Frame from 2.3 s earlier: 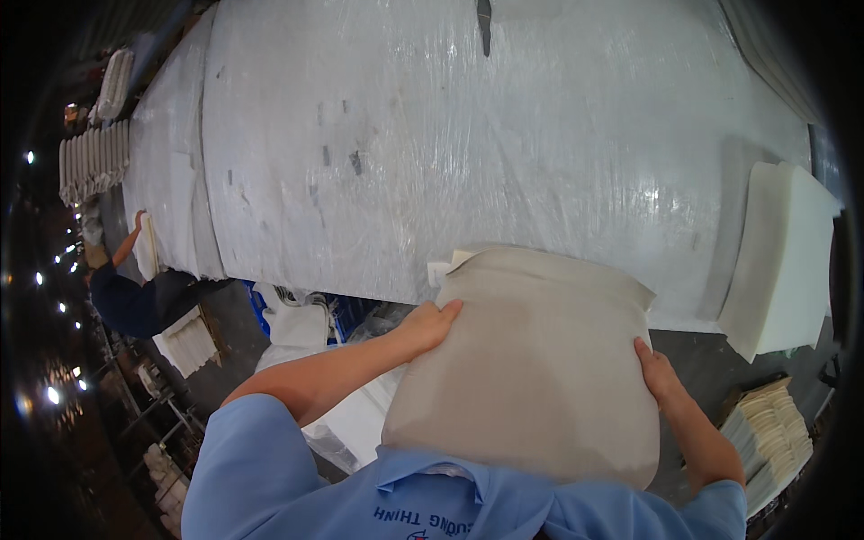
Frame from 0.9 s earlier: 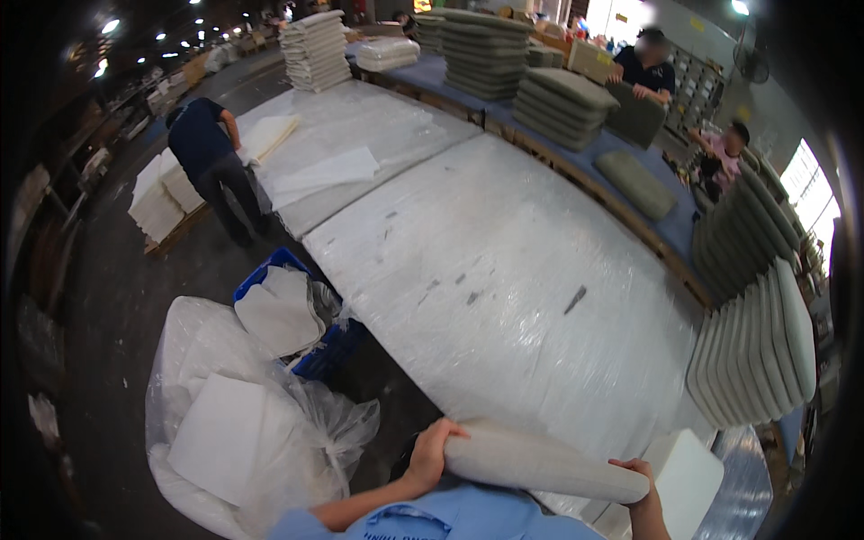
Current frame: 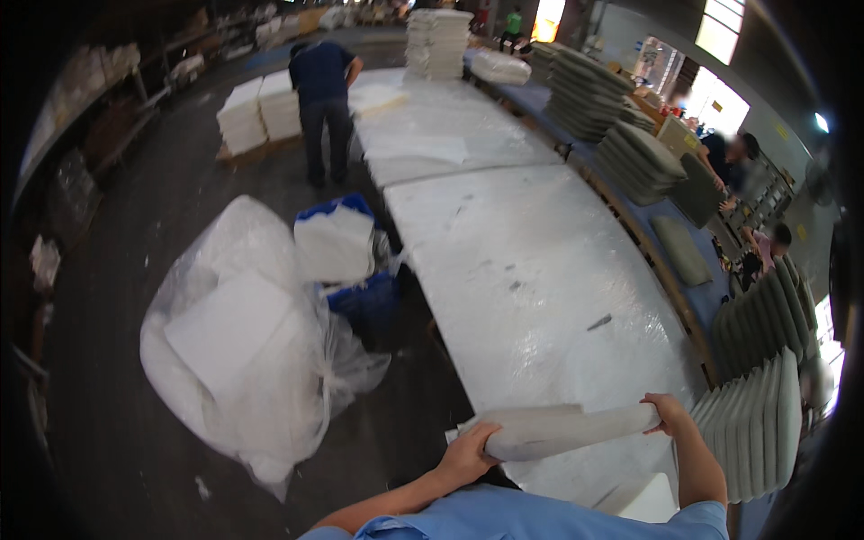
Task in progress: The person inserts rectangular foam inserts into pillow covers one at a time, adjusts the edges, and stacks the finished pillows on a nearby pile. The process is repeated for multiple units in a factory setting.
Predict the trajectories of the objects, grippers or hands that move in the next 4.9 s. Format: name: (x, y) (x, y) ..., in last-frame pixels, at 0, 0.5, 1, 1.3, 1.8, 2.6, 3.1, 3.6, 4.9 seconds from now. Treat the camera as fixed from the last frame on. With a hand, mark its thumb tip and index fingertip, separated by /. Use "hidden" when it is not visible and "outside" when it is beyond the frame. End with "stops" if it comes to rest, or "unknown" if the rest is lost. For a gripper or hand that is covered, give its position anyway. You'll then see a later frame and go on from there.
beige fabric-covered cushion: (567, 431) (520, 440) (516, 435) (524, 428) (529, 425) (541, 442) (534, 473) (547, 466) (535, 452)
left hand: (500, 457)/(500, 426) (503, 470)/(503, 439) (476, 458)/(461, 452) (472, 445)/(474, 446) (457, 437)/(467, 436) (456, 435)/(467, 442) (447, 430)/(457, 435) (459, 432)/(468, 439) (439, 429)/(467, 427)
right hand: (644, 397)/(639, 404) (504, 417)/(485, 408) (457, 424)/(459, 424) (458, 418)/(465, 421) (455, 429)/(465, 420) (453, 423)/(456, 423) (440, 425)/(440, 424) (447, 428)/(449, 429) (451, 433)/(452, 434)

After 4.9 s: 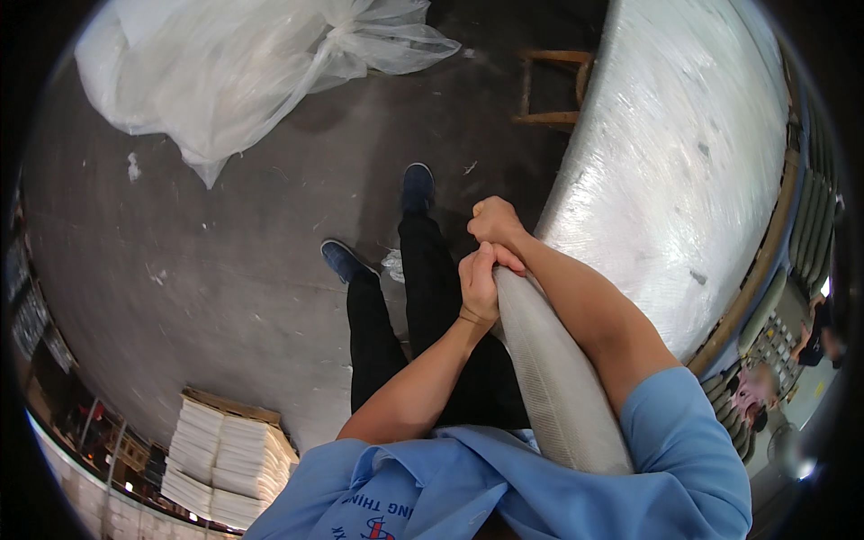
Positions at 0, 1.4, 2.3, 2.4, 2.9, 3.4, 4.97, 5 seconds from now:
beige fabric-covered cushion: (556, 375) (572, 376) (555, 411) (559, 423) (610, 443) (558, 435) (567, 330) (567, 333)
left hand: (481, 240)/(518, 267) (506, 264)/(510, 260) (493, 399)/(506, 355) (492, 416)/(507, 376) (354, 366)/(363, 330) (515, 464)/(562, 437) (464, 241)/(482, 249) (463, 239)/(479, 249)
right hand: (477, 227)/(476, 225) (652, 295)/(651, 284) (595, 459)/(590, 438) (605, 460)/(604, 437) (632, 501)/(684, 467) (599, 496)/(613, 439) (481, 223)/(500, 229) (484, 224)/(503, 230)

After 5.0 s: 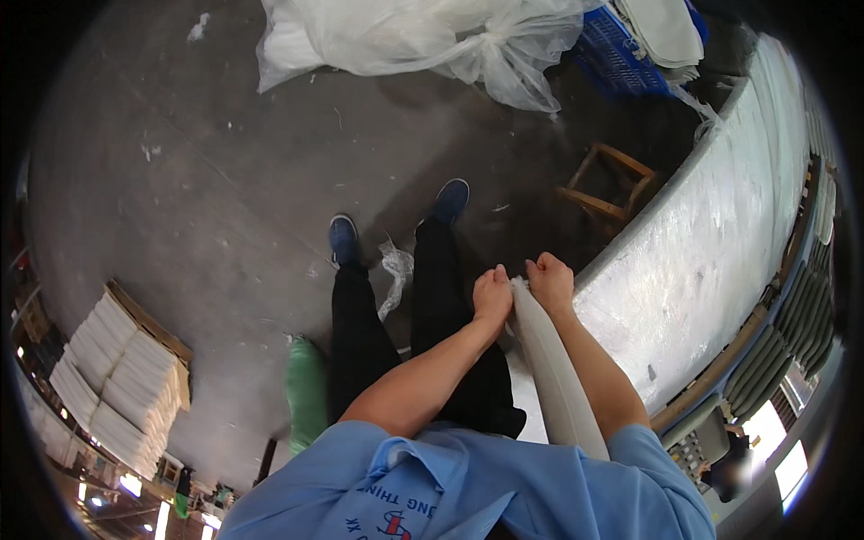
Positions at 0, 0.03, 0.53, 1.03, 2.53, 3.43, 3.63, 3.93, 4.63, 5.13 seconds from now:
beige fabric-covered cushion: (558, 378) (557, 381) (553, 379) (554, 377) (552, 389) (548, 386) (545, 389) (539, 391) (576, 422) (590, 464)
left hand: (499, 270)/(507, 284) (499, 268)/(504, 283) (499, 268)/(511, 282) (508, 273)/(519, 283) (513, 275)/(522, 290) (510, 282)/(519, 295) (506, 283)/(504, 290) (535, 308)/(519, 290) (591, 393)/(589, 390) (622, 431)/(617, 417)
right hand: (524, 262)/(537, 274) (526, 263)/(538, 276) (522, 266)/(534, 279) (525, 264)/(537, 277) (523, 259)/(525, 264) (517, 261)/(518, 265) (519, 257)/(520, 261) (519, 257)/(517, 261) (585, 289)/(586, 289) (630, 486)/(609, 477)

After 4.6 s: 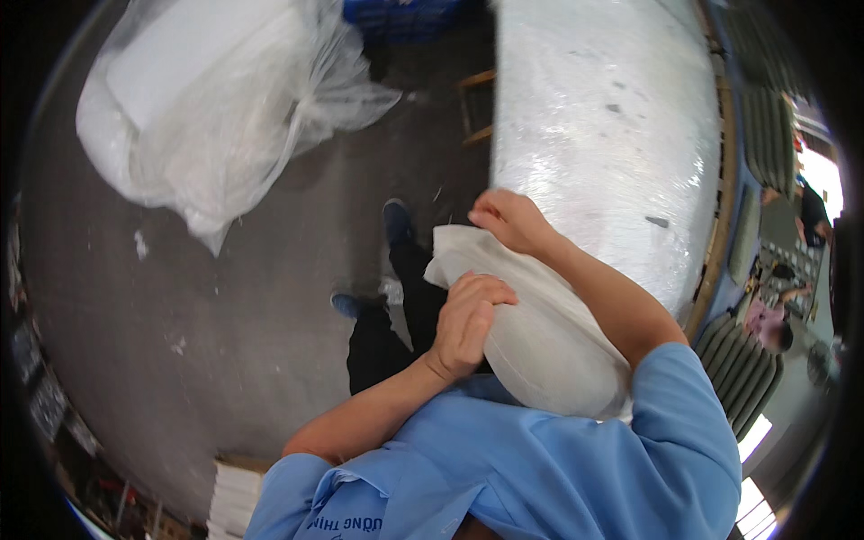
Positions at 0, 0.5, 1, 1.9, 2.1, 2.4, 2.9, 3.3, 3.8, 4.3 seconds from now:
beige fabric-covered cushion: (537, 331) (588, 359) (549, 385) (472, 343) (470, 342) (475, 343) (475, 339) (470, 351) (480, 351) (465, 349)
left hand: (489, 308)/(512, 301) (518, 328)/(539, 312) (474, 341)/(487, 335) (504, 262)/(507, 235) (520, 249)/(512, 235) (529, 248)/(516, 245) (525, 251)/(511, 238) (509, 244)/(491, 232) (519, 234)/(499, 233) (504, 226)/(484, 217)
right hand: (477, 218)/(485, 215) (681, 347)/(658, 350) (606, 418)/(598, 409) (550, 283)/(555, 278) (546, 277)/(546, 276) (548, 272)/(543, 277) (554, 262)/(547, 267) (554, 295)/(554, 296) (568, 280)/(562, 286) (566, 284)/(560, 288)

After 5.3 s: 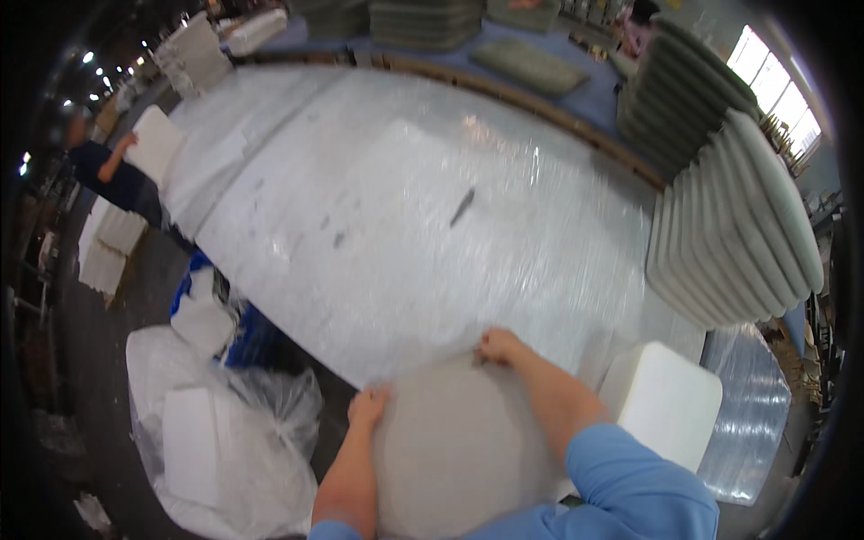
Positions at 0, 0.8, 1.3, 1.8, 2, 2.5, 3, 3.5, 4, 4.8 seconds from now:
beige fabric-covered cushion: (462, 448) (466, 434) (464, 435) (472, 451) (478, 456) (481, 456) (488, 464) (470, 441) (444, 409) (440, 419)
left hand: (397, 384)/(382, 387) (386, 387)/(380, 396) (387, 395)/(381, 403) (387, 450)/(359, 432) (403, 477)/(373, 456) (406, 442)/(371, 442) (401, 420)/(370, 431) (342, 472)/(360, 457) (423, 448)/(402, 397) (326, 431)/(329, 418)
right hand: (487, 351)/(493, 348) (484, 338)/(490, 337) (484, 343)/(489, 343) (512, 378)/(525, 352) (537, 430)/(561, 385) (500, 388)/(538, 381) (498, 364)/(524, 377) (575, 358)/(555, 375) (558, 308)/(542, 325) (544, 331)/(536, 340)

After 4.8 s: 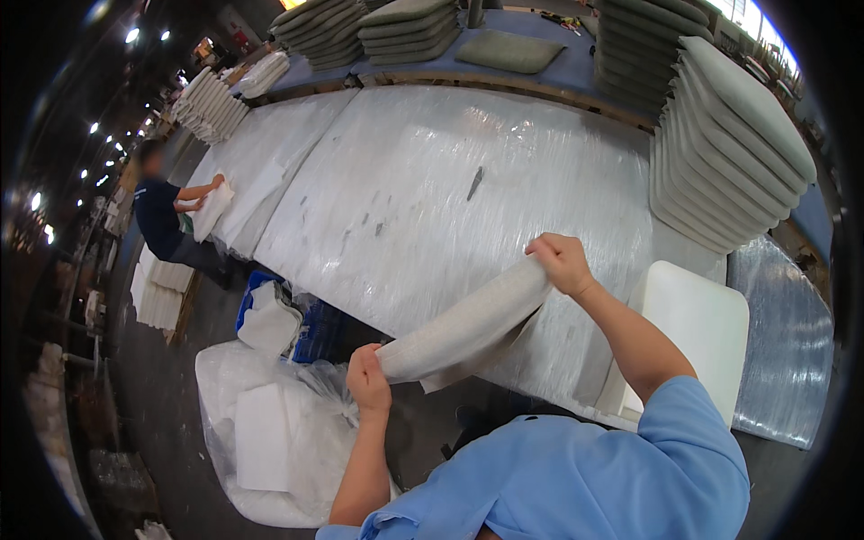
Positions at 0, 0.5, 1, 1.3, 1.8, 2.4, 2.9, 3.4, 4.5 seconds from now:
beige fabric-covered cushion: (470, 324) (475, 324) (490, 357) (502, 363) (504, 380) (508, 394) (504, 384) (461, 297) (490, 281)
left hand: (383, 345)/(386, 341) (353, 321)/(382, 320) (415, 372)/(410, 377) (431, 363)/(421, 378) (442, 355)/(418, 377) (440, 344)/(426, 366) (426, 351)/(440, 358) (431, 303)/(404, 264) (458, 199)/(466, 189)
right hand: (537, 243)/(537, 255) (590, 266)/(571, 279) (574, 333)/(592, 333) (569, 325)/(587, 349) (560, 315)/(588, 335) (561, 308)/(580, 329) (558, 300)/(577, 320) (499, 268)/(498, 283) (521, 228)/(501, 219)

